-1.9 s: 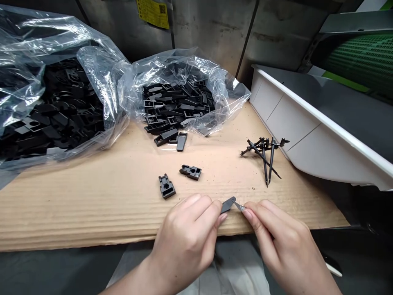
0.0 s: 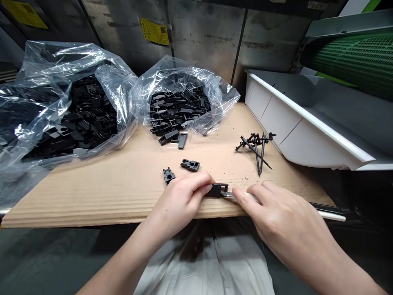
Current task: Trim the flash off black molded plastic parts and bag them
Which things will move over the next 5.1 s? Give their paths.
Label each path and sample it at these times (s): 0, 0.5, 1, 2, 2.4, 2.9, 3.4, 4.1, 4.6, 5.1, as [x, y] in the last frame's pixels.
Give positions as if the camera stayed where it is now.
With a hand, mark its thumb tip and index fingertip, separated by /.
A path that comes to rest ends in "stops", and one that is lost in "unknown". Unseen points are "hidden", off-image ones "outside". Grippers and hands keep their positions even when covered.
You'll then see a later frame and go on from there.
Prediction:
white utility knife: [235, 197] [259, 188] [256, 211] [228, 195] [231, 196] [234, 197] [231, 194] [231, 208] [216, 209] [222, 196]
flat black plastic lever: [217, 190] [217, 192] [222, 195] [211, 183] [212, 185] [216, 190] [215, 190] [203, 191] stops
left hand: [208, 184]/[212, 193] [206, 188]/[214, 196] [207, 190]/[219, 194] [206, 185]/[217, 192] [206, 189]/[218, 183] [210, 188]/[222, 191] [208, 190]/[222, 192] [209, 193]/[214, 186] [211, 191]/[219, 186] [210, 194]/[219, 188]
right hand: [256, 207]/[237, 193] [247, 201]/[238, 178] [230, 204]/[223, 183] [229, 207]/[222, 192] [233, 208]/[225, 193] [236, 205]/[229, 191] [232, 201]/[226, 192] [229, 194]/[224, 213] [219, 211]/[211, 229] [221, 196]/[220, 220]

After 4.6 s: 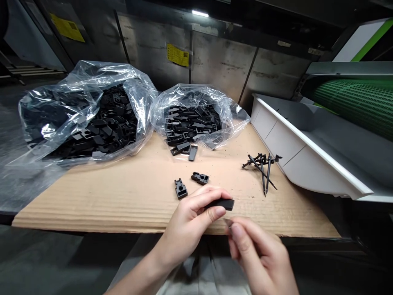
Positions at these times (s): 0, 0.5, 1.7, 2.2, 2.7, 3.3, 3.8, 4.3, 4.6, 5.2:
white utility knife: [230, 225] [235, 212] [233, 215] [243, 217] [237, 214] [236, 216] [247, 250] [263, 238] [265, 230] [277, 218]
flat black plastic lever: [221, 205] [221, 206] [222, 216] [222, 203] [222, 207] [223, 206] [225, 206] [224, 214] [226, 216] [206, 155]
left hand: [226, 207]/[234, 202] [224, 209]/[234, 205] [224, 203]/[224, 226] [218, 200]/[232, 202] [219, 205]/[234, 205] [220, 205]/[233, 202] [221, 209]/[236, 203] [225, 204]/[231, 222] [225, 205]/[227, 223] [206, 155]/[211, 155]
right hand: [235, 227]/[225, 245] [236, 213]/[233, 237] [230, 213]/[235, 239] [248, 228]/[237, 219] [237, 220]/[236, 242] [236, 219]/[235, 242] [240, 223]/[238, 240] [232, 212]/[229, 199] [247, 193]/[247, 212] [254, 208]/[254, 213]

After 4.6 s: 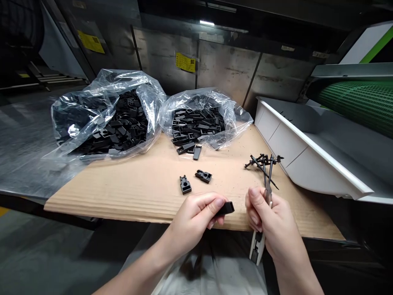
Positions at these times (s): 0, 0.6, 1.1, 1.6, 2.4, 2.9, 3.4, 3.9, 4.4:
white utility knife: [262, 223] [276, 214] [326, 221] [248, 216] [245, 217] [253, 217] [238, 210] [252, 229] [253, 233]
flat black plastic lever: [226, 209] [209, 153] hidden hidden hidden hidden hidden hidden hidden
black plastic hooked block: [203, 176] [203, 176] [210, 178] [223, 198] [221, 199] [221, 199] [221, 201] [217, 194] [215, 183]
left hand: [226, 199]/[227, 216] [209, 152]/[214, 153] [209, 183]/[209, 182] [224, 203]/[233, 201] [219, 206]/[230, 198] [218, 205]/[230, 200] [218, 207]/[230, 199] [219, 203]/[225, 199] [212, 190]/[217, 190]
right hand: [246, 188]/[246, 208] [254, 204]/[254, 209] [297, 189]/[298, 183] [255, 227]/[243, 211] [248, 227]/[240, 218] [255, 215]/[245, 217] [240, 212]/[237, 226] [249, 219]/[239, 200] [250, 220]/[243, 206]

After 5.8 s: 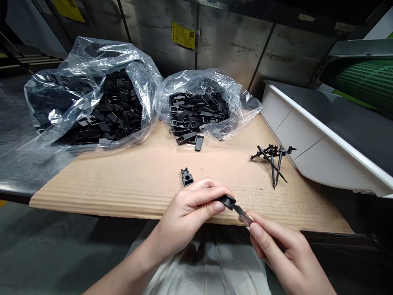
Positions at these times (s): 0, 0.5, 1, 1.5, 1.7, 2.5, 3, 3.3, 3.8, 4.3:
white utility knife: [247, 220] [260, 221] [254, 215] [266, 209] [268, 225] [256, 226] [263, 231] [258, 219] [252, 236] [250, 227]
black plastic hooked block: [226, 202] [228, 198] [227, 199] [228, 207] [229, 208] [232, 217] [229, 203] [229, 203] [231, 206] [231, 209]
left hand: [225, 202]/[239, 201] [225, 202]/[236, 198] [225, 202]/[236, 198] [228, 209]/[239, 215] [225, 208]/[241, 206] [228, 218]/[243, 217] [225, 209]/[236, 204] [224, 205]/[237, 205] [229, 204]/[238, 210] [229, 205]/[238, 217]
right hand: [249, 229]/[244, 244] [262, 233]/[252, 215] [257, 229]/[248, 208] [267, 220]/[262, 200] [271, 228]/[259, 215] [259, 224]/[258, 243] [262, 237]/[252, 235] [261, 229]/[252, 218] [264, 240]/[253, 242] [257, 232]/[245, 232]

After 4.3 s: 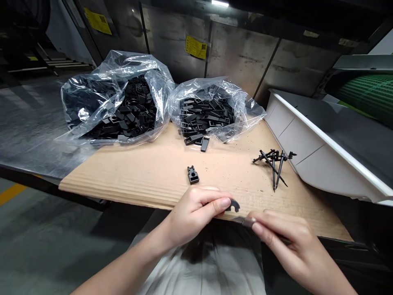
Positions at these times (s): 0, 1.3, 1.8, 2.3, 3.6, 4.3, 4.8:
white utility knife: [249, 223] hidden hidden [257, 212] [243, 205] [248, 226] [242, 233]
black plastic hooked block: [232, 204] [225, 200] hidden hidden hidden hidden hidden
black plastic hooked block: [193, 175] [193, 175] [193, 175] [226, 196] [231, 204] [234, 201] [207, 247]
left hand: [230, 199]/[238, 212] [218, 192]/[223, 198] [177, 154]/[188, 149] [226, 202]/[233, 195] [227, 207]/[242, 197] [229, 204]/[240, 197] [225, 198]/[231, 200]

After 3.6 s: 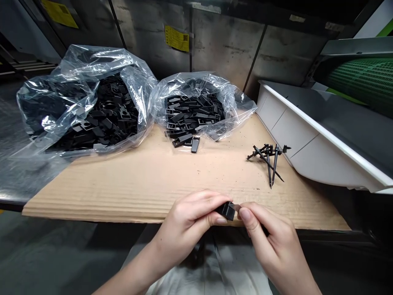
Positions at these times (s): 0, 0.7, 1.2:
white utility knife: [239, 210] [246, 233] [240, 241]
black plastic hooked block: [226, 211] [229, 207] [201, 265]
left hand: [221, 214]/[237, 203] [224, 211]/[235, 202] [219, 205]/[226, 206]
right hand: [242, 214]/[237, 228] [246, 239]/[236, 248] [251, 224]/[240, 219]

